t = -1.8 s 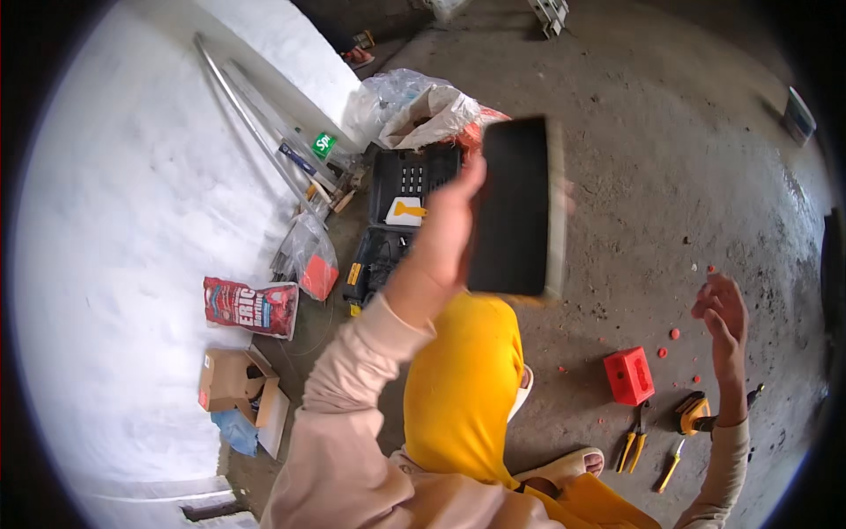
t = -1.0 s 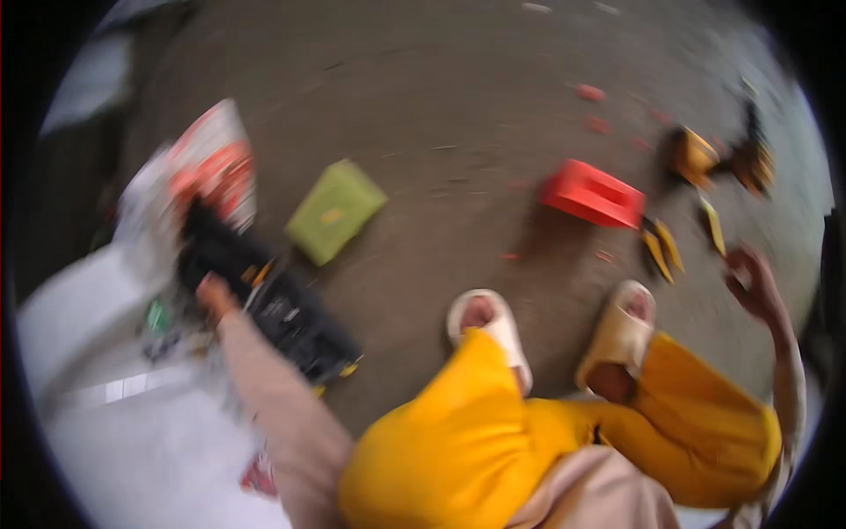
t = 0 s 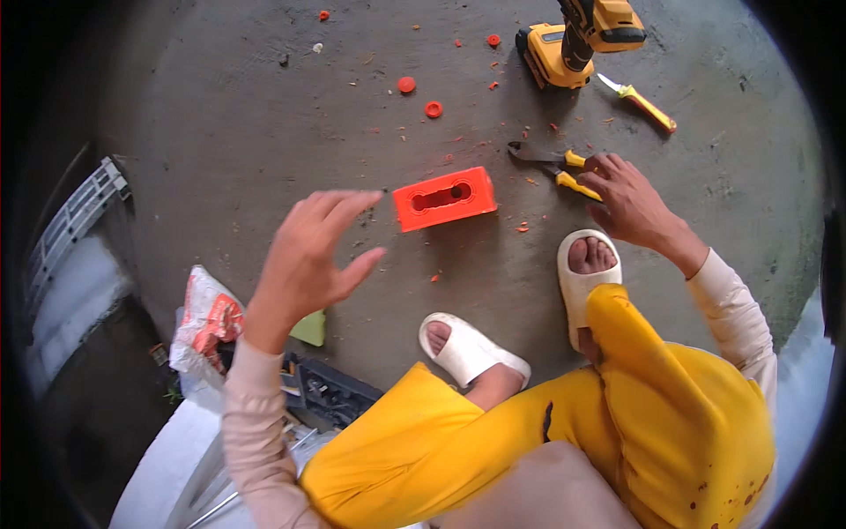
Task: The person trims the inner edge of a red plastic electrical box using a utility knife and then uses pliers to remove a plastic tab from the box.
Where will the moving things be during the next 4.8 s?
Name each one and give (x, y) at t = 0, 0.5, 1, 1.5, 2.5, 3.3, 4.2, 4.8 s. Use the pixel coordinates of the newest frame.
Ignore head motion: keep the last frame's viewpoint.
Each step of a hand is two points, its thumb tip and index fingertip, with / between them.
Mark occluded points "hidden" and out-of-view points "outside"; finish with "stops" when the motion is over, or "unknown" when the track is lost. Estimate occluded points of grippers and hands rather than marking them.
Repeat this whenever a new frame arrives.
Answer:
red plastic electrical box: (444, 198) (447, 203) (490, 265) (491, 326) (488, 324) (488, 327) stops
left hand: (370, 254)/(374, 196) (413, 230)/(417, 182) (453, 294)/(454, 243) (449, 382)/(424, 329) unknown
right hand: (592, 209)/(578, 182) (550, 246)/(536, 214) (535, 292)/(515, 234) (548, 337)/(520, 275) (546, 339)/(516, 275) unknown

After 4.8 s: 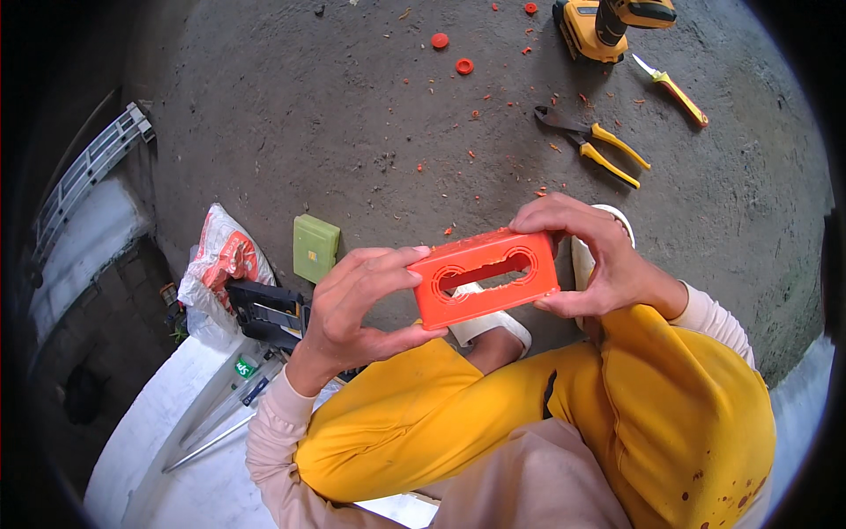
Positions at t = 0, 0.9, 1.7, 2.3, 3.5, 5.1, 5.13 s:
red plastic electrical box: (484, 278) (483, 276) (426, 221) (456, 222) (480, 238) (459, 265) (459, 265)
yellow-handled utility knife: (671, 87) (671, 87) (671, 87) (673, 94) (487, 255) (447, 270) (450, 270)
right hand: (541, 302)/(519, 230) (540, 304)/(515, 229) (635, 126)/(638, 99) (689, 109)/(688, 93) (549, 279)/(529, 238) (499, 275)/(489, 248) (500, 275)/(493, 249)

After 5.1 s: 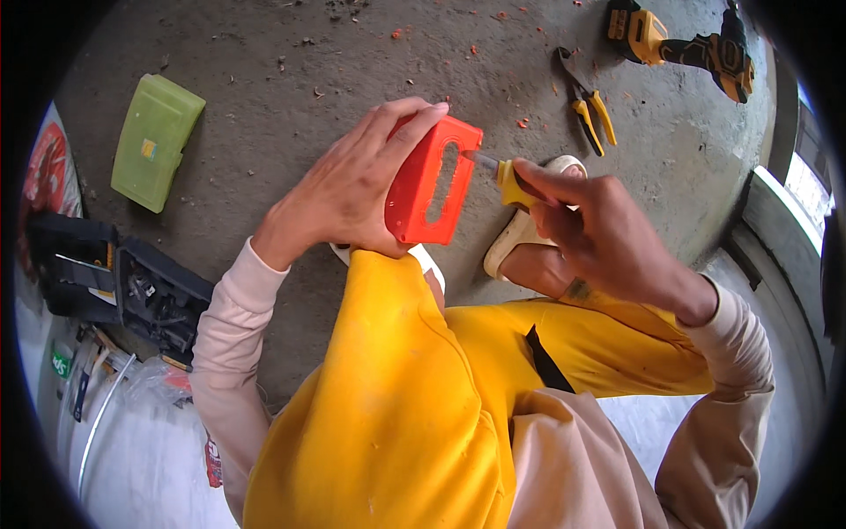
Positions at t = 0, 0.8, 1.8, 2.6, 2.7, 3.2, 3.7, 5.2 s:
yellow-handled utility knife: (517, 184) (513, 183) (516, 183) (507, 186) (507, 185) (501, 182) (505, 196) (507, 163)
right hand: (540, 206)/(511, 169) (538, 218)/(514, 180) (541, 212)/(519, 170) (532, 215)/(511, 181) (531, 215)/(511, 181) (529, 197)/(504, 168) (534, 210)/(496, 192) (538, 190)/(506, 144)

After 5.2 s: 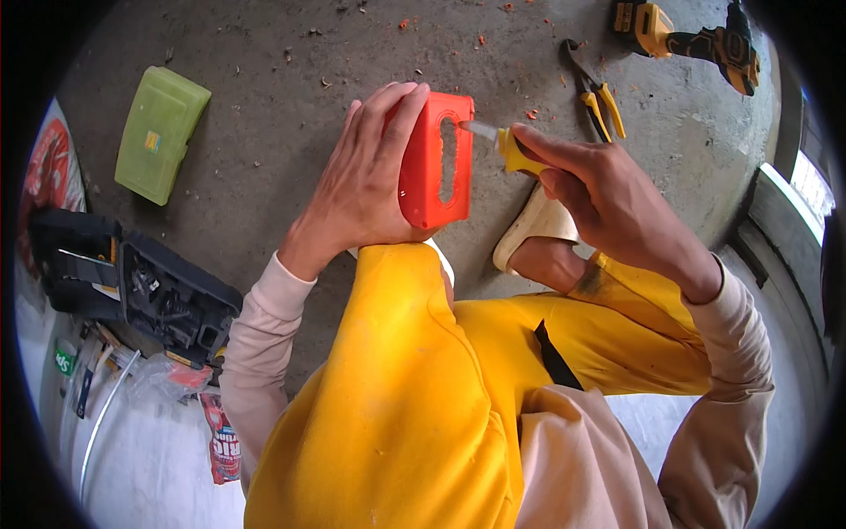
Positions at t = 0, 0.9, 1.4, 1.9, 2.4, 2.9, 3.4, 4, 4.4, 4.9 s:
red plastic electrical box: (439, 159) (437, 159) (426, 157) (429, 159) (432, 160) (431, 161) (435, 160) (420, 155) (382, 129) (382, 109)
yellow-handled utility knife: (518, 151) (511, 159) (528, 131) (513, 124) (507, 126) (515, 132) (514, 136) (508, 110) (476, 87) (506, 88)
left hand: (432, 212)/(427, 89) (430, 211)/(425, 89) (423, 208)/(415, 88) (422, 209)/(418, 88) (422, 208)/(424, 90) (421, 208)/(424, 90) (426, 209)/(431, 92) (412, 209)/(410, 89) (418, 193)/(351, 115) (394, 158)/(329, 93)
right hand: (549, 180)/(516, 133) (534, 186)/(506, 149) (560, 155)/(531, 115) (556, 142)/(516, 111) (554, 147)/(507, 112) (546, 156)/(510, 117) (541, 155)/(502, 122) (552, 121)/(515, 99) (519, 102)/(486, 78) (542, 112)/(506, 76)

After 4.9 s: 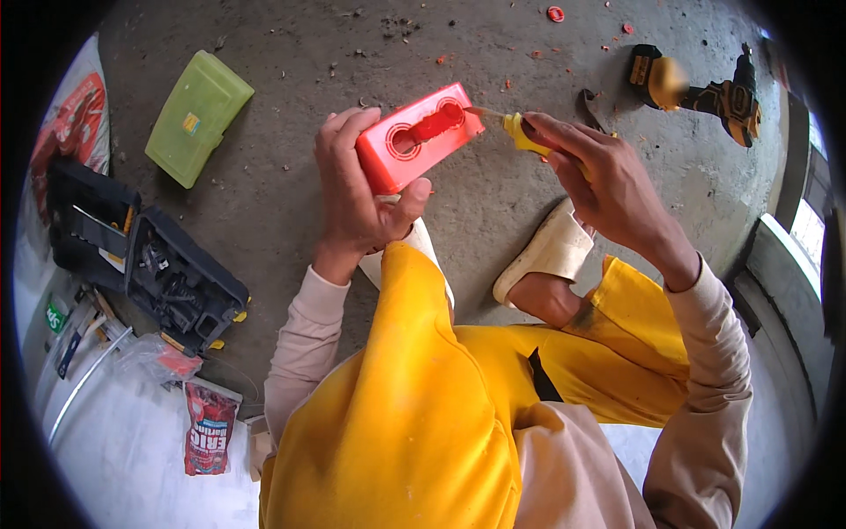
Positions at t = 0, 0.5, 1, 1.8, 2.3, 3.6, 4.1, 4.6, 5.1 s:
red plastic electrical box: (418, 136) (427, 135) (428, 136) (423, 136) hidden (423, 138) (417, 135) (425, 181) (400, 174)
yellow-handled utility knife: (527, 132) (533, 136) (530, 139) (530, 128) (521, 120) (532, 158) (528, 193) (474, 164) (477, 185)
left hand: (422, 182)/(374, 113) (424, 154)/(393, 94) (426, 154)/(397, 99) (413, 152)/(390, 100) unknown
right hand: (556, 158)/(529, 121) (559, 158)/(533, 122) (562, 174)/(524, 127) (568, 152)/(534, 122) (569, 142)/(524, 115) (561, 178)/(544, 159) (534, 218)/(528, 204) (441, 207)/(449, 174) (487, 212)/(490, 201)

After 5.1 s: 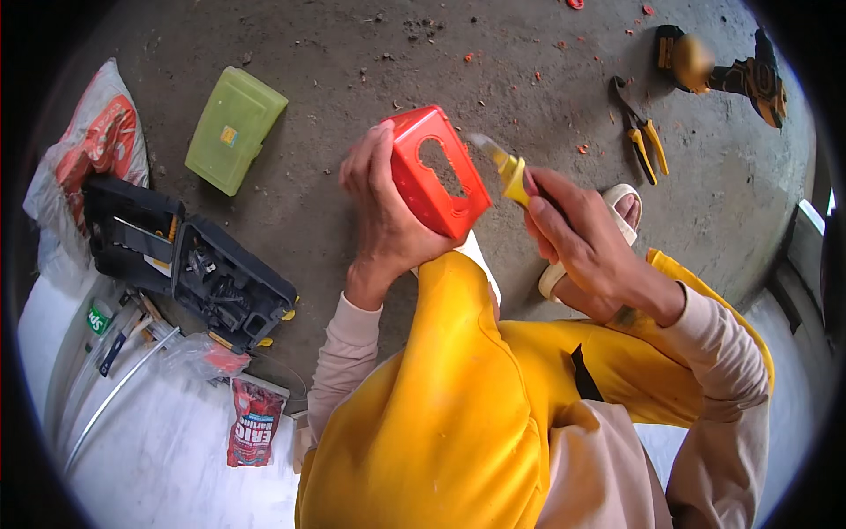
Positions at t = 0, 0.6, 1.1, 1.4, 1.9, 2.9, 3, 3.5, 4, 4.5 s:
yellow-handled utility knife: (516, 181) (520, 216) (515, 197) (513, 190) (524, 200) (514, 200) stops
right hand: (526, 208)/(530, 197) (538, 238)/(528, 215) (536, 217)/(520, 183) (540, 203)/(518, 174) (543, 216)/(535, 204) (535, 221)/(523, 199) (534, 223)/(524, 195) (529, 222)/(521, 188) (527, 221)/(520, 190) (531, 225)/(518, 194)

